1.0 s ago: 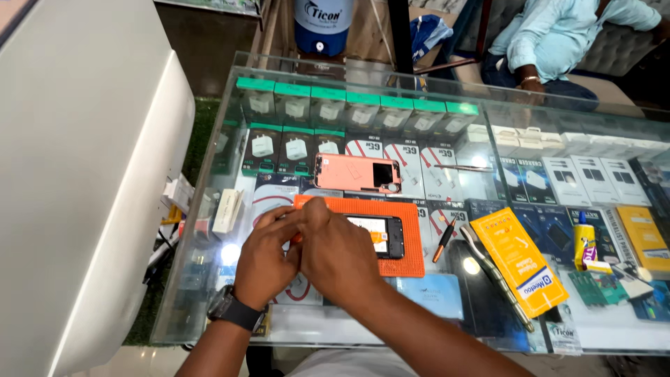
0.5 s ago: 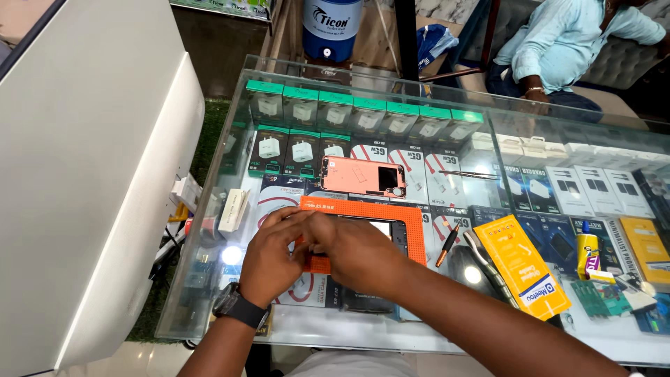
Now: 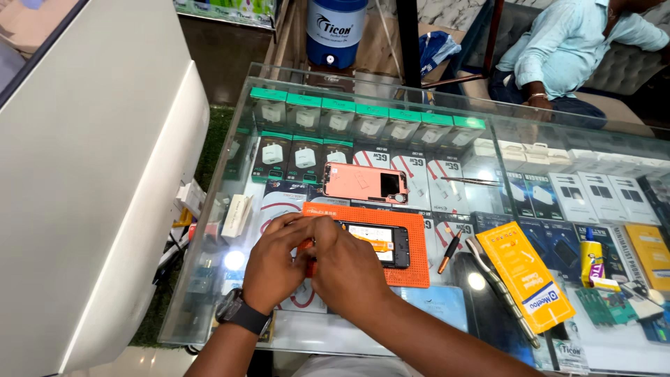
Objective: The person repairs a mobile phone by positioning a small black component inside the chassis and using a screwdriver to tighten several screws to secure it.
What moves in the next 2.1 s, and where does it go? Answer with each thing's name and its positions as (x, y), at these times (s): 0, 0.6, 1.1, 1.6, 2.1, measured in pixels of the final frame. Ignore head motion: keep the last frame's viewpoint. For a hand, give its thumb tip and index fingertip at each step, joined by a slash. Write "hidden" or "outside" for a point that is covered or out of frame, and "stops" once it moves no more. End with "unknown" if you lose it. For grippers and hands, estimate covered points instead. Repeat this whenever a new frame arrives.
right hand: (316, 259)/(322, 239) (309, 264)/(307, 246) (321, 262)/(315, 237) stops

